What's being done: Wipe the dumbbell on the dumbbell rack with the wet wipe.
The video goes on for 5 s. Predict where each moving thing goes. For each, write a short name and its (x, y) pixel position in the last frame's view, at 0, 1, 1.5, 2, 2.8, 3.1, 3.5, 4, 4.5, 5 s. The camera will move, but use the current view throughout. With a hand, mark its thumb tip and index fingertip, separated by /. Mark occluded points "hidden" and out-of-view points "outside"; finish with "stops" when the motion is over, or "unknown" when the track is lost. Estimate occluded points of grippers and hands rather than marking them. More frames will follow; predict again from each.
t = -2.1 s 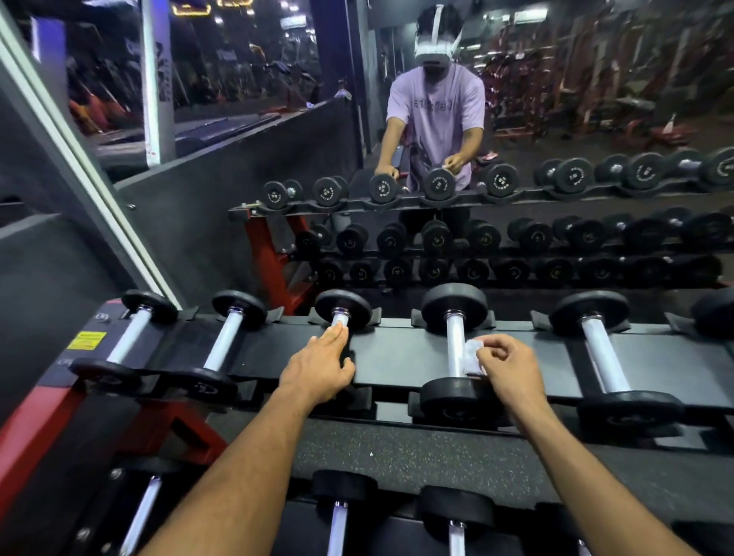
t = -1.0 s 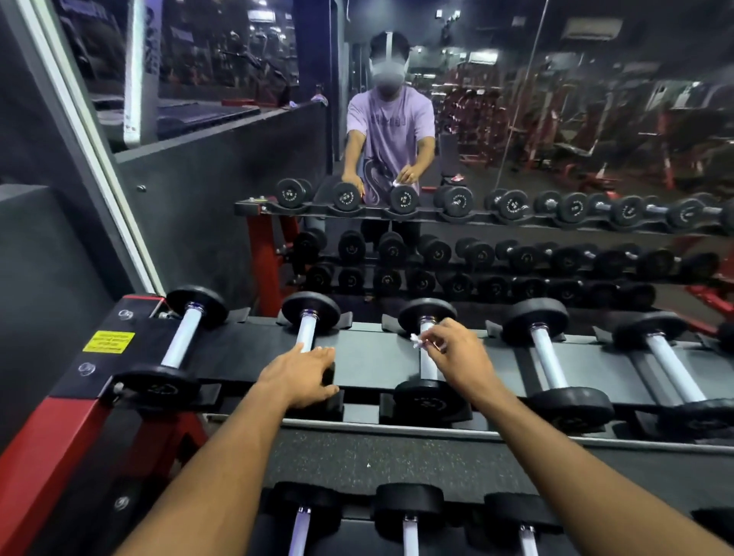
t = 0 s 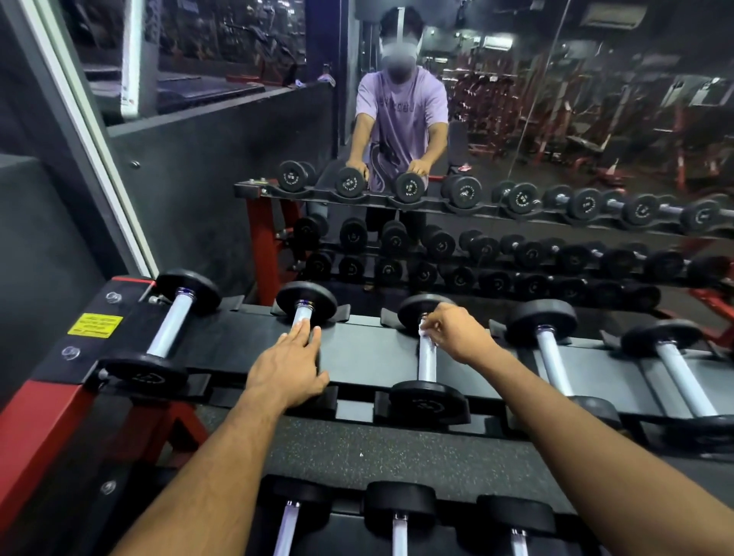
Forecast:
white wet wipe: (423, 328) (431, 350) (426, 354) (422, 353) (446, 339) (442, 329) (436, 372) (438, 370) (407, 335) hidden
right hand: (425, 331)/(424, 332) (427, 347)/(423, 347) (432, 366)/(426, 359) (422, 360)/(420, 358) (444, 338)/(445, 338) (435, 332)/(439, 334) (434, 374)/(439, 374) (432, 364)/(438, 369) (427, 336)/(421, 338) (426, 373)/(417, 383)

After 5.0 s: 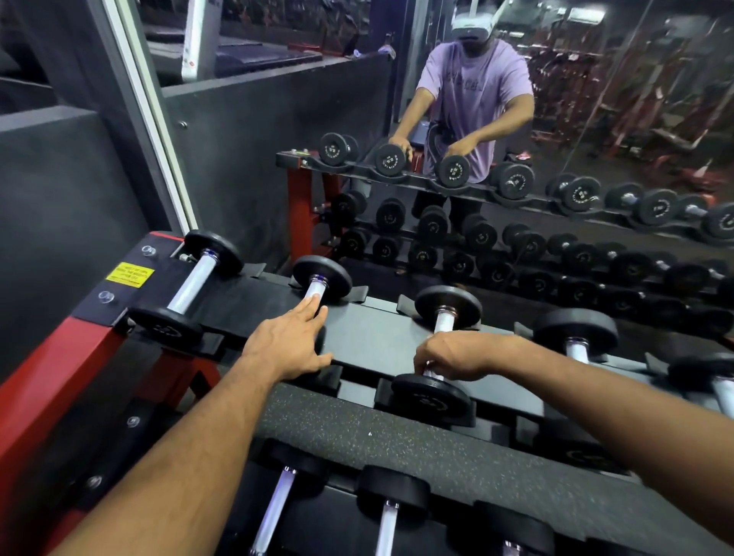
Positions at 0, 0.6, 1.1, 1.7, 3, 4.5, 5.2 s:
white wet wipe: hidden hidden (462, 351) (443, 370) outside (194, 413) (278, 304)
left hand: (335, 349)/(328, 299) (336, 348)/(329, 300) (338, 350)/(331, 301) (338, 349)/(332, 300) outside (55, 347)/(83, 303) (134, 299)/(146, 272)
right hand: (433, 369)/(422, 378) (436, 362)/(425, 369) (467, 358)/(455, 348) (448, 377)/(440, 380) outside (202, 424)/(194, 418) (284, 306)/(283, 303)

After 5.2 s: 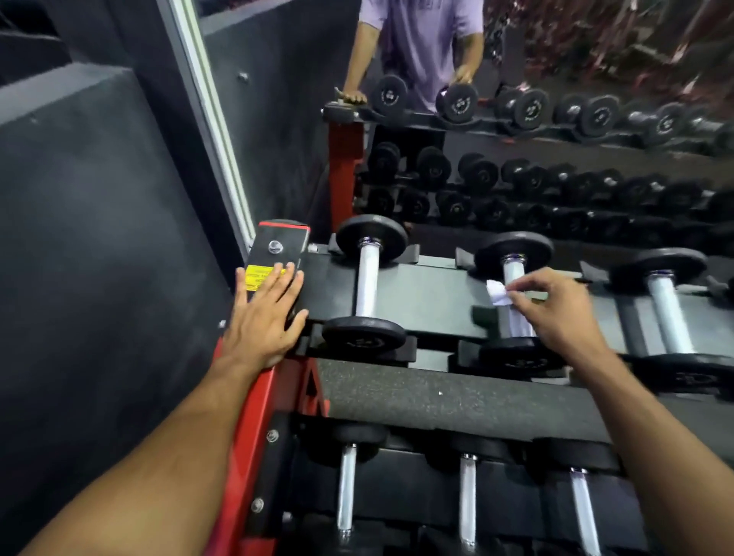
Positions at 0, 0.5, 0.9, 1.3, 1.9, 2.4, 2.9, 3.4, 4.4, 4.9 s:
white wet wipe: (499, 293) (520, 262) (512, 267) (521, 328) (513, 276) (527, 323) (530, 297) (529, 288) hidden hidden
left hand: (300, 309)/(295, 273) (336, 295)/(334, 270) stops
right hand: (512, 295)/(509, 292) (535, 270)/(526, 264) (519, 275)/(509, 267) (526, 336)/(513, 330) (520, 283)/(510, 282) (525, 321)/(523, 317) (529, 307)/(530, 302) (528, 295)/(531, 289) (506, 270)/(511, 280) (512, 324)/(505, 333)

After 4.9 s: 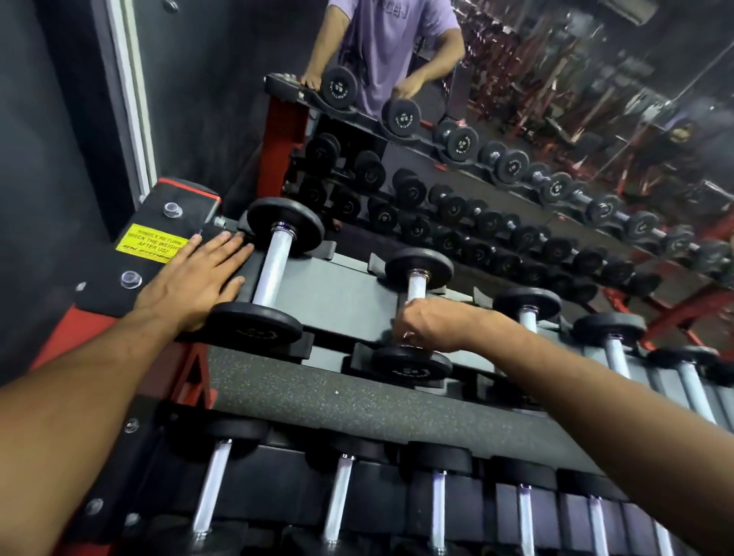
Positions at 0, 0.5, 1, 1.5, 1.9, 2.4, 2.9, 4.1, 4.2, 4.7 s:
white wet wipe: hidden hidden (429, 304) (402, 295) (398, 336) (401, 290) (428, 335) (264, 231) (270, 231) (248, 287)
left hand: (237, 277)/(239, 247) (236, 277)/(240, 247) (237, 277)/(240, 247) (238, 277)/(240, 248) (238, 278)/(241, 248) (237, 277)/(240, 247) (236, 280)/(239, 251) (172, 262)/(180, 227) stops
right hand: (407, 335)/(400, 342) (406, 308)/(400, 316) (436, 302)/(430, 299) (417, 297)/(400, 291) (419, 343)/(397, 341) (421, 303)/(399, 295) (432, 329)/(425, 342) (278, 241)/(266, 233) (280, 243)/(271, 238) (257, 297)/(250, 294)

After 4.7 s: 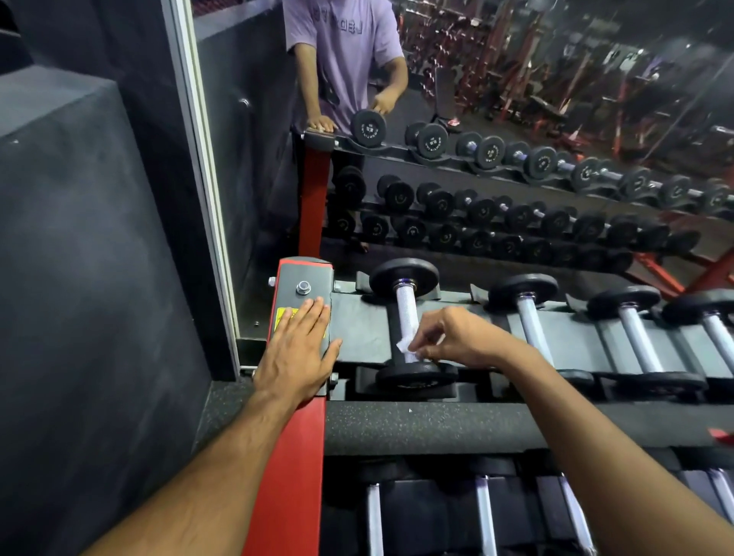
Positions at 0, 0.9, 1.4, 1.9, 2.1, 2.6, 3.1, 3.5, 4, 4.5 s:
white wet wipe: (407, 346) (411, 357) (417, 300) (425, 349) (424, 321) (430, 336) (430, 333) (431, 331) (432, 328) (421, 304)
right hand: (418, 354)/(412, 352) (417, 358)/(405, 357) (418, 302)/(416, 294) (429, 360)/(429, 354) (423, 324)/(424, 317) (435, 333)/(424, 325) (410, 321)/(408, 329) (414, 313)/(402, 326) (438, 330)/(424, 320) (420, 302)/(411, 297)

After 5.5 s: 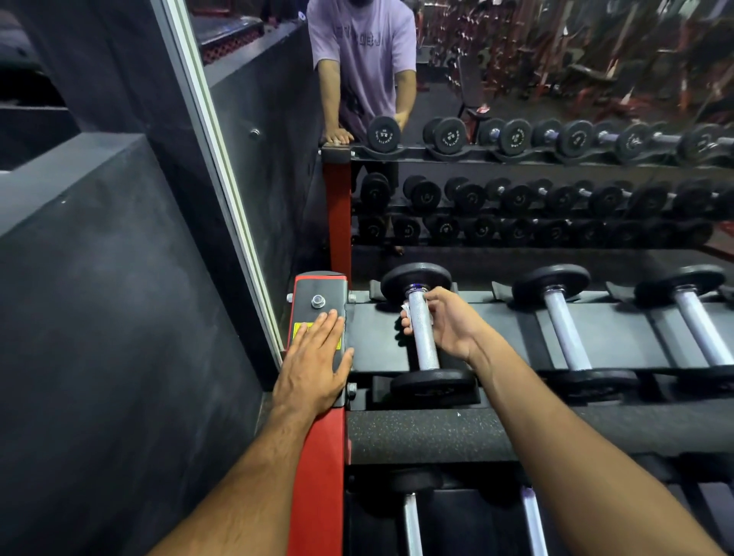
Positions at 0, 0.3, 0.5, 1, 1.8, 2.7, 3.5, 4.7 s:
white wet wipe: (406, 313) (421, 357) (446, 348) outside outside hidden hidden outside
left hand: (348, 348)/(337, 314) (349, 349)/(336, 314) (350, 352)/(335, 313) (348, 417)/(336, 374) outside outside outside outside
right hand: (421, 304)/(402, 311) (423, 337)/(416, 363) (443, 350)/(445, 366) outside outside unknown

